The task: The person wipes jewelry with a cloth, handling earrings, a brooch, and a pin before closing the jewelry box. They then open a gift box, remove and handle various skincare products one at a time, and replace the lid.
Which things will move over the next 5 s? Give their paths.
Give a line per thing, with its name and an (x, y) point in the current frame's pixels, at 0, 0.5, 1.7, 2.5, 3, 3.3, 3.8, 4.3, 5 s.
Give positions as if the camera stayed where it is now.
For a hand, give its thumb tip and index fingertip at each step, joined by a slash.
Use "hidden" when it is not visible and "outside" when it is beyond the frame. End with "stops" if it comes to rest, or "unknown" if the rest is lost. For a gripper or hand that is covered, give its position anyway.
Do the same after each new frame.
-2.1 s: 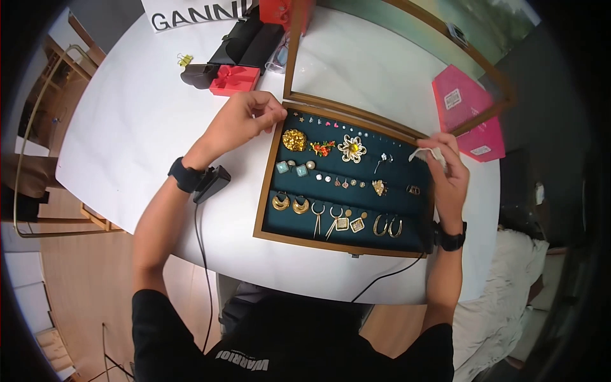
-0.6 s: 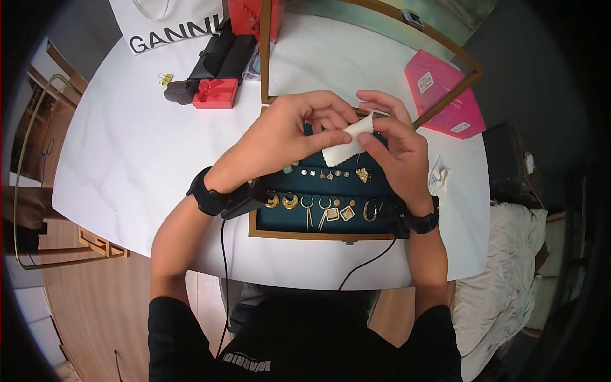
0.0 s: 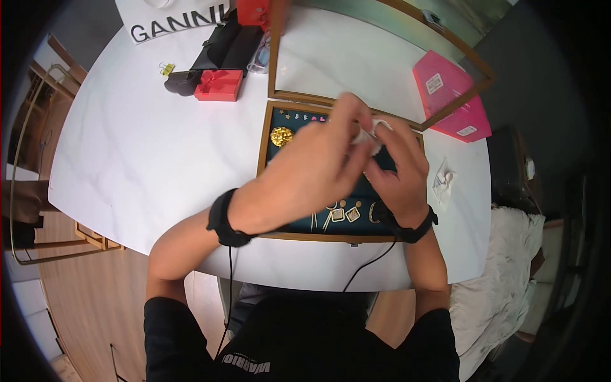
white polishing cloth: (373, 137) (314, 112) (281, 112) (280, 110) (290, 113) (289, 114) (296, 113) (304, 109) (303, 114)
left hand: (363, 143)/(360, 124) (383, 246)/(384, 233) (372, 275)/(369, 246) (349, 269)/(376, 241) (352, 266)/(374, 233) (333, 275)/(367, 238) (310, 273)/(354, 243) (360, 261)/(365, 236) (359, 263)/(362, 237)
right hand: (359, 149)/(373, 125) (325, 118)/(318, 108) (289, 116)/(282, 112) (289, 115)/(283, 111) (299, 121)/(293, 117) (299, 122)/(291, 118) (308, 118)/(299, 113) (315, 118)/(306, 115) (315, 121)/(307, 118)

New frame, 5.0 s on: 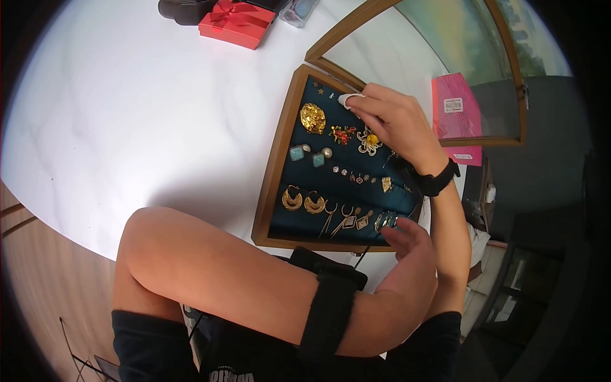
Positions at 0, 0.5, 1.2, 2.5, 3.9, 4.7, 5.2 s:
white polishing cloth: (349, 99) (357, 107) (366, 105) (378, 117) (395, 125) (398, 125) (400, 131)
right hand: (361, 113)/(353, 106) (367, 116)/(360, 109) (376, 116)/(370, 108) (385, 126)/(381, 119) (400, 136)/(397, 129) (399, 138)/(397, 128) (404, 142)/(399, 133)

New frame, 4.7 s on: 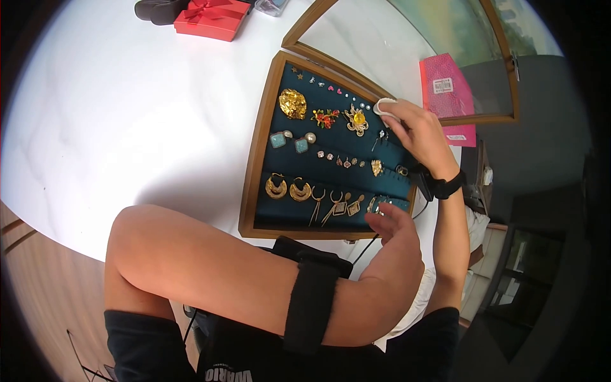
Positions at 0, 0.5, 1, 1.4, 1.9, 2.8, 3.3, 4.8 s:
white polishing cloth: (384, 106) (387, 112) (388, 115) (395, 115) (393, 121) (402, 124) (406, 124) (410, 136)
right hand: (386, 119)/(383, 109) (391, 123)/(386, 115) (395, 125)/(390, 114) (398, 127)/(393, 117) (398, 129)/(394, 120) (404, 132)/(401, 124) (407, 134)/(405, 126) (411, 141)/(409, 134)

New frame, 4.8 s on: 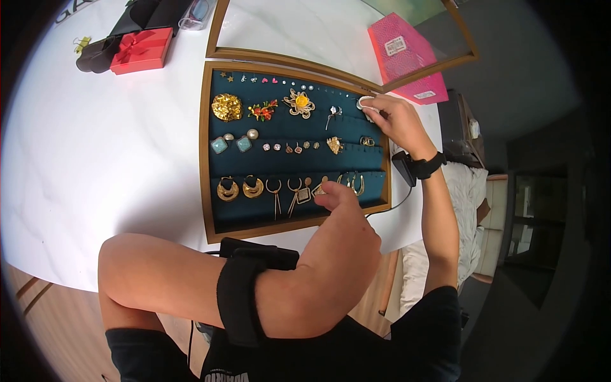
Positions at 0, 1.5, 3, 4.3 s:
white polishing cloth: (366, 104) (370, 104) (390, 108) (391, 167)
left hand: (336, 243)/(333, 223) (335, 243)/(333, 224) (331, 237)/(328, 222) (321, 239)/(328, 220)
right hand: (367, 109)/(364, 102) (372, 110)/(369, 102) (393, 119)/(390, 111) (404, 171)/(405, 156)

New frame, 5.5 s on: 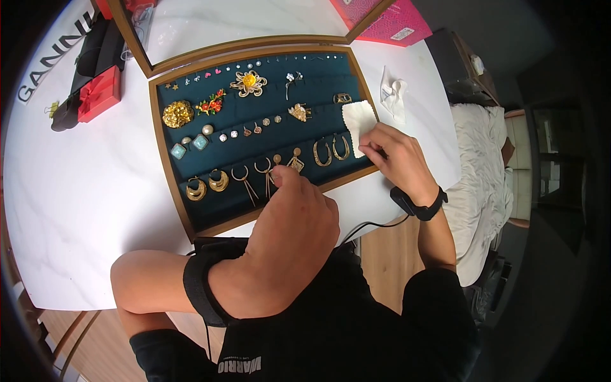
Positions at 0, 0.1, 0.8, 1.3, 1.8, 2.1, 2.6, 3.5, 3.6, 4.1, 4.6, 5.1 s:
wooden jewelry box with glass lid: (265, 128) (265, 128) (265, 128) (265, 128) (265, 128) (265, 128) (265, 128) (282, 120) (279, 119) (269, 124) (273, 123) (277, 123)
left hand: (303, 216)/(299, 200) (302, 216)/(301, 198) (296, 216)/(300, 195) (294, 216)/(298, 196) (280, 252)/(281, 219) (167, 228)/(162, 220) (140, 116)/(140, 104) (84, 173)/(68, 132) (135, 231)/(117, 204) (250, 262)/(234, 262) (329, 202)/(334, 211) (330, 214)/(340, 240)
right hand: (367, 148)/(373, 144) (367, 148)/(373, 143) (364, 154)/(370, 148) (364, 158)/(368, 153) (399, 160)/(398, 151) (407, 153)/(408, 140) (417, 110)/(415, 97) (465, 94)/(463, 65) (452, 129)/(453, 102) (417, 157)/(422, 135) (419, 156)/(423, 135) (409, 163)/(410, 142)

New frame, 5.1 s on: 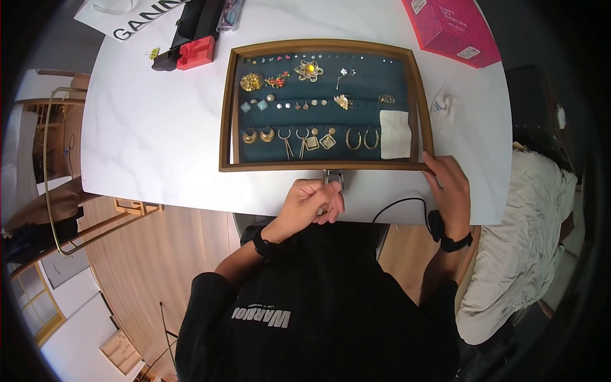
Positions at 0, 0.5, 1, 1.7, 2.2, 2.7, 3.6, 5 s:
white polishing cloth: (395, 134) (395, 134) (395, 134) (395, 134) (395, 134) (395, 134) (387, 45) (377, 10)
wooden jewelry box with glass lid: (326, 106) (325, 106) (324, 104) (324, 104) (324, 104) (324, 104) (322, 17) outside
left hand: (334, 184)/(337, 209) (330, 181)/(337, 206) (317, 195)/(310, 192) (331, 184)/(329, 165) (324, 176)/(330, 160) (245, 166)/(218, 129) (256, 63)/(247, 28) (251, 15)/(247, 11)
right hand: (427, 172)/(428, 152) (421, 174)/(419, 156) (398, 194)/(401, 180) (338, 190)/(336, 194) (335, 185)/(338, 189) (416, 176)/(426, 156) (397, 71)/(406, 55) (388, 33)/(394, 20)

